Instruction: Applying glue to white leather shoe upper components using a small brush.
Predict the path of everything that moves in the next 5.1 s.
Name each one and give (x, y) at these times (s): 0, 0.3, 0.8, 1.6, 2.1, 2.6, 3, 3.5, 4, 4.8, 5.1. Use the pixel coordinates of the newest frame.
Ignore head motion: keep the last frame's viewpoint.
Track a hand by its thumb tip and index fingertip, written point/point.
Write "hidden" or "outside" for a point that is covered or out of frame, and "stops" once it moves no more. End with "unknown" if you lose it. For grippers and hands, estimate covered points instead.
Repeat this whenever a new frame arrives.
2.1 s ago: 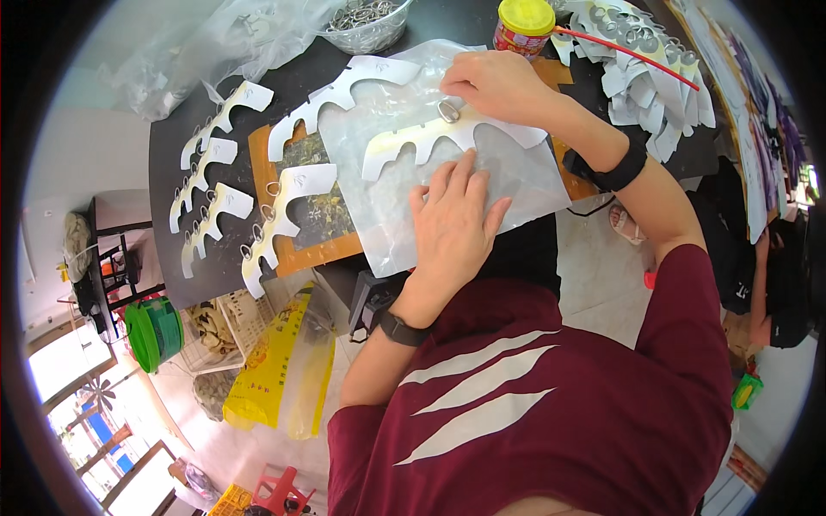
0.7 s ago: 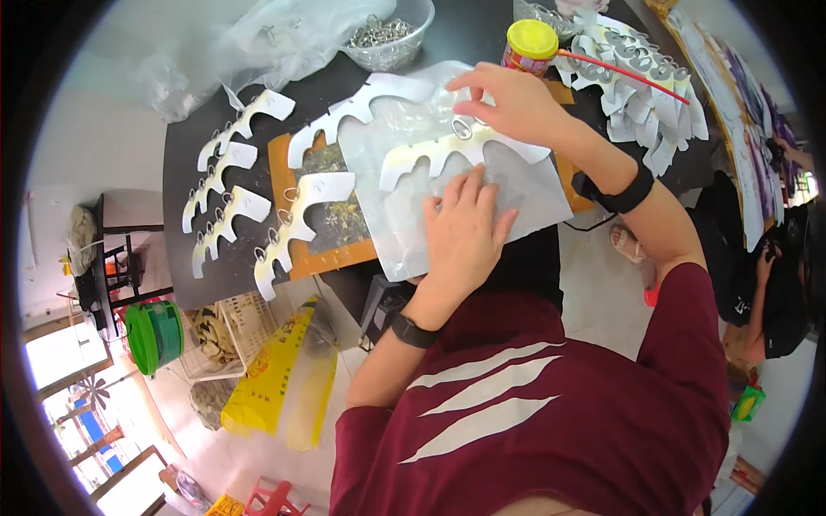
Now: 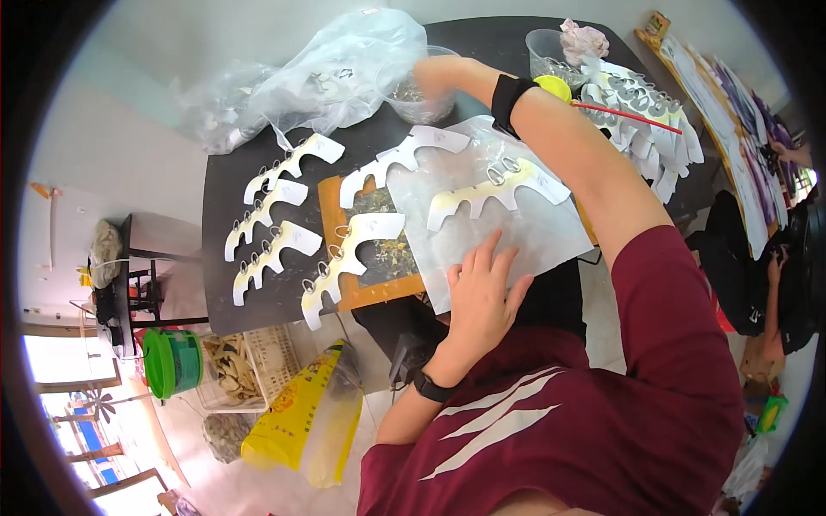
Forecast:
oval metal ring: hidden hidden hidden hidden (500, 251) (509, 260) (529, 242) (471, 181) stops
left hand: (526, 280)/(516, 250) (521, 281)/(511, 252) (522, 285)/(513, 259) (431, 218)/(470, 202) (494, 259)/(508, 263) (512, 271)/(512, 270) (500, 273)/(509, 264) (467, 259)/(483, 229) (465, 260)/(483, 224) (559, 293)/(588, 277) (606, 330)/(628, 323)
right hand: (429, 98)/(429, 90) (427, 94)/(430, 90) (425, 90)/(426, 88) (459, 191)/(459, 180) (507, 257)/(499, 249) (520, 259)/(511, 252) (529, 236)/(521, 231) (471, 172)/(471, 168) (471, 173)/(469, 169) (621, 149)/(603, 150) (684, 199)/(670, 198)

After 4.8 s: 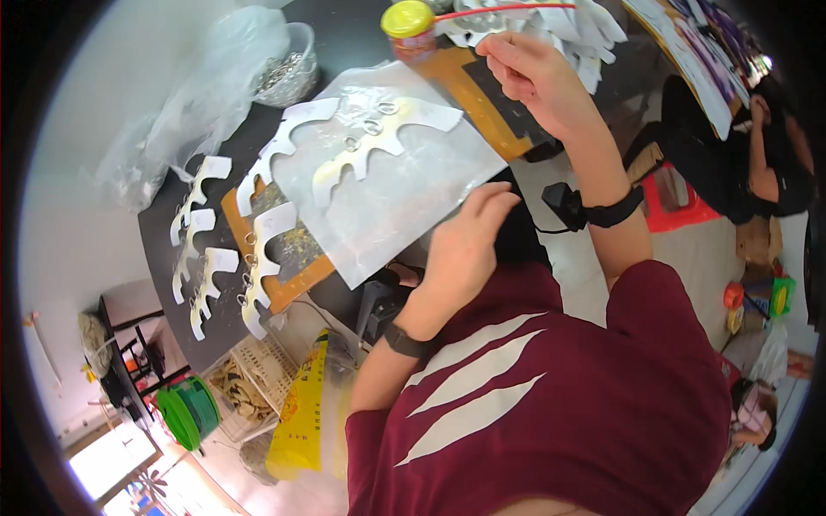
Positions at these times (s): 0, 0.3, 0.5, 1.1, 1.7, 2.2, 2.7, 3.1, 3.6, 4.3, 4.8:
oval metal ring: hidden hidden hidden hidden hidden (505, 254) (394, 234) (370, 200) (334, 151) stops
left hand: (479, 227)/(507, 200) (555, 252)/(579, 238) (567, 264)/(589, 250) (559, 247)/(582, 236) (561, 255)/(578, 235) (513, 215)/(531, 192) (370, 198)/(395, 163) (369, 213)/(368, 178) (370, 209)/(342, 187) stops
right hand: (491, 44)/(472, 54) (605, 81)/(586, 83) (635, 94)/(622, 92) (622, 110)/(616, 111) (614, 115)/(606, 116) (580, 133)/(574, 133) (421, 238)/(411, 227) (396, 194)/(391, 188) (338, 135)/(338, 134) (342, 153)/(342, 144) (345, 154)/(345, 149)

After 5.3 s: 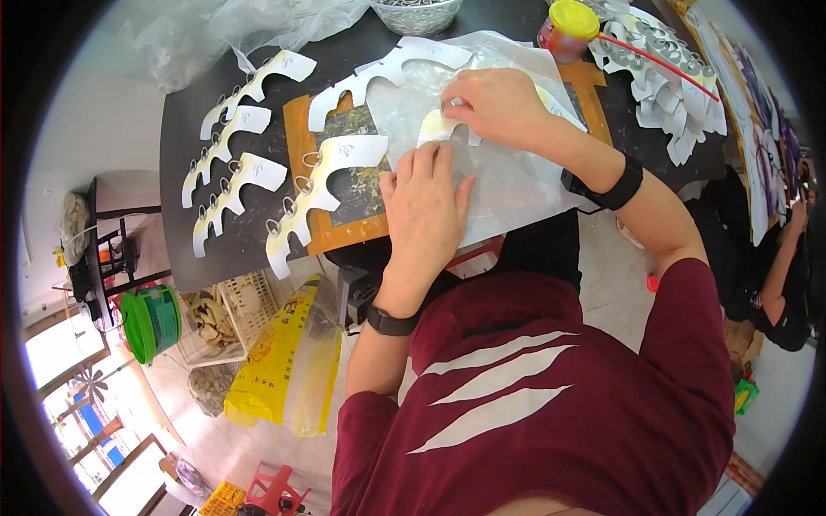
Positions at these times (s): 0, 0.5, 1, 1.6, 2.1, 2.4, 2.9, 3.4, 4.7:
white scalloped leather piece with yellow glue: (467, 130) (467, 130) (467, 130) (484, 114) (493, 114) (497, 112) (488, 92) (253, 92) (285, 69)
white scalloped leather piece: (386, 66) (386, 66) (386, 66) (386, 66) (386, 66) (386, 66) (386, 66) (386, 66) (449, 62)
oval metal ring: (500, 98) (500, 98) (500, 98) (500, 98) (499, 102) (504, 99) (502, 77) hidden hidden
oval metal ring: (473, 104) (473, 104) (473, 104) (473, 104) (473, 106) (477, 105) (468, 84) hidden hidden
oval metal ring: (450, 104) (451, 105) (448, 107) (448, 107) (448, 109) (453, 107) (438, 85) hidden hidden
left hand: (467, 183)/(449, 147) (467, 184)/(450, 148) (450, 182)/(434, 144) (411, 152)/(396, 140) (424, 135)/(417, 142) (421, 123)/(415, 127) (381, 105)/(384, 105) (214, 135)/(219, 133) (351, 103)/(344, 103)
right hand: (452, 111)/(451, 103) (451, 112)/(451, 106) (516, 54)/(513, 51) (554, 101)/(547, 100) (553, 100)/(550, 98) (557, 91)/(554, 85) (566, 60)/(559, 51) (306, 25)/(297, 24) (524, 56)/(509, 30)

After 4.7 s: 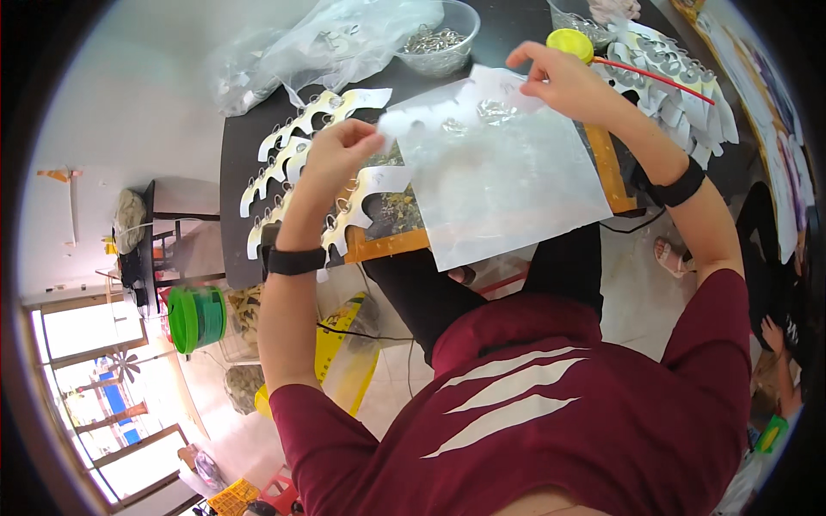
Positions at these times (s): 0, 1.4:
white scalloped leather piece: (462, 101) (493, 136)
small red brush: (656, 77) (609, 14)
left hand: (380, 139)/(377, 139) (564, 54)/(547, 26)
right hand: (525, 89)/(511, 67) (586, 18)/(591, 22)

